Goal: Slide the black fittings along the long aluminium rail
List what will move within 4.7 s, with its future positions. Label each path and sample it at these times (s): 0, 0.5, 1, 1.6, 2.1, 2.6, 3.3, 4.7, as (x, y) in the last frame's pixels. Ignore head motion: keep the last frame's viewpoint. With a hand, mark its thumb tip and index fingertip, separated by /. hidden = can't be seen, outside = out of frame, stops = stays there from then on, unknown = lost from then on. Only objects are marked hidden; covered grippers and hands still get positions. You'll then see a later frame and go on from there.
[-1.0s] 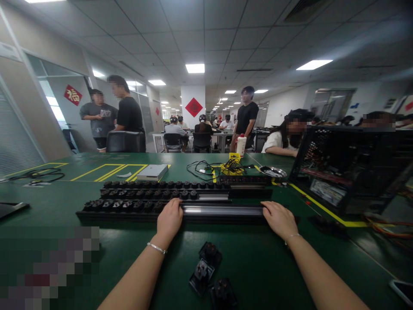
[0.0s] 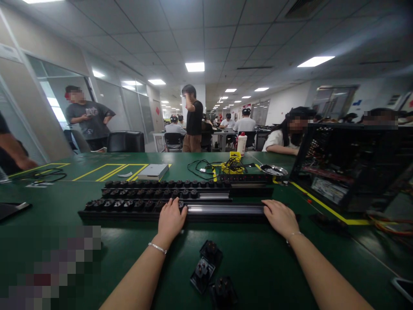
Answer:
black plastic fitting: (181, 204) (182, 204) (186, 205) (186, 205) (192, 205) (194, 205) (198, 205) (206, 205)
left hand: (185, 207)/(178, 199) (185, 207)/(176, 198) (189, 209)/(183, 196) (184, 207)/(183, 198) (186, 208)/(189, 203) (186, 211)/(190, 206) (191, 215)/(193, 210) (193, 222)/(201, 208)

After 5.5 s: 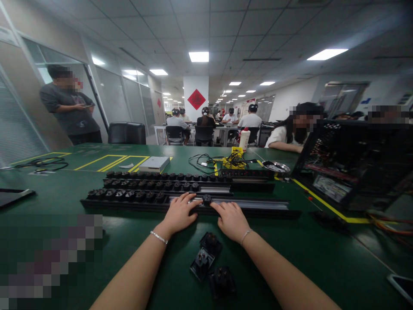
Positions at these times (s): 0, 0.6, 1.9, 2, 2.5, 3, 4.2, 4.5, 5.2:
black plastic fitting: (206, 199) (208, 199) (213, 200) (212, 200) (214, 199) (218, 199) (221, 200) stops
right hand: (220, 218)/(211, 205) (221, 216)/(211, 205) (226, 214)/(217, 204) (226, 214)/(217, 204) (228, 213)/(218, 205) (231, 213)/(222, 205) (232, 213)/(225, 206) stops

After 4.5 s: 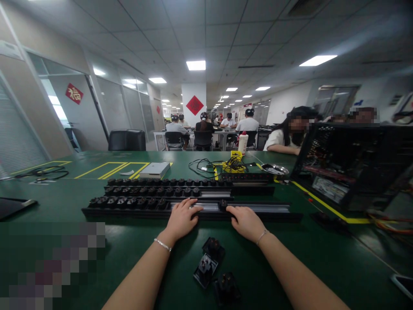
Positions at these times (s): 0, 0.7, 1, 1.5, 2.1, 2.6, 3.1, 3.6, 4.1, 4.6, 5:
black plastic fitting: (223, 204) (225, 204) (226, 204) (231, 204) (232, 204) (234, 203) (236, 204) (238, 203) (240, 204) stops
right hand: (234, 218)/(227, 211) (236, 217)/(229, 213) (236, 217)/(230, 213) (234, 212)/(233, 209) (229, 206)/(233, 200) (232, 206)/(236, 198) (233, 206)/(240, 199) (236, 206)/(240, 200) (237, 207)/(242, 201) stops

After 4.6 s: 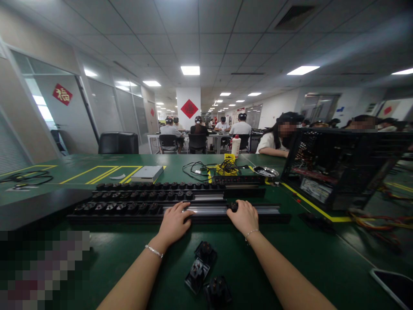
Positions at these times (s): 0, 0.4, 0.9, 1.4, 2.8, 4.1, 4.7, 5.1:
black plastic fitting: (234, 207) (235, 206) (237, 206) (239, 206) (244, 206) (250, 206) stops
right hand: (232, 209)/(235, 203) (233, 209)/(237, 202) (234, 209)/(240, 204) (236, 209)/(240, 203) (241, 209)/(245, 202) (246, 210)/(252, 201) stops

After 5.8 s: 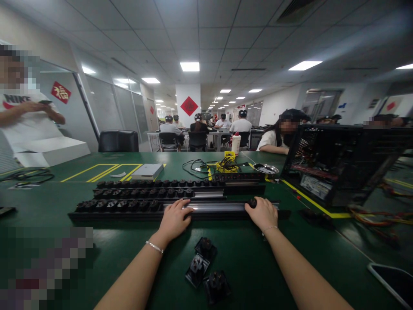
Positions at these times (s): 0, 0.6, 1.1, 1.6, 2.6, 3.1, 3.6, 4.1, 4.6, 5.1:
black plastic fitting: (252, 203) (254, 203) (256, 203) (257, 203) (260, 203) (263, 204) (264, 204) (265, 203) (267, 203) (269, 203)
right hand: (248, 204)/(254, 199) (249, 204)/(257, 199) (250, 204)/(259, 200) (251, 204)/(260, 200) (254, 204)/(264, 200) (256, 203)/(264, 200) (257, 202)/(266, 200) (258, 202)/(266, 200) (259, 202)/(268, 200) (262, 202)/(271, 199)

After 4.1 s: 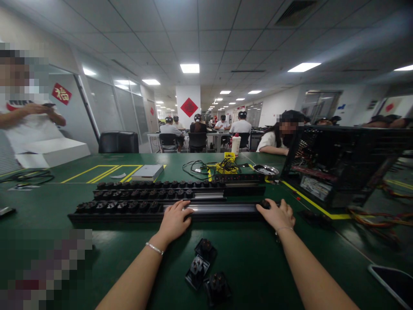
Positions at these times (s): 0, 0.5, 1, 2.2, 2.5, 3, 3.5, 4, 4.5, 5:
black plastic fitting: (265, 204) (266, 204) (269, 204) (273, 204) (275, 204) (276, 204) (278, 204) (280, 204) stops
right hand: (258, 204)/(266, 201) (259, 203)/(268, 201) (262, 203)/(271, 200) (266, 204)/(274, 199) (267, 204)/(275, 200) (269, 204)/(276, 200) (271, 204)/(278, 200) (274, 204)/(279, 201) stops

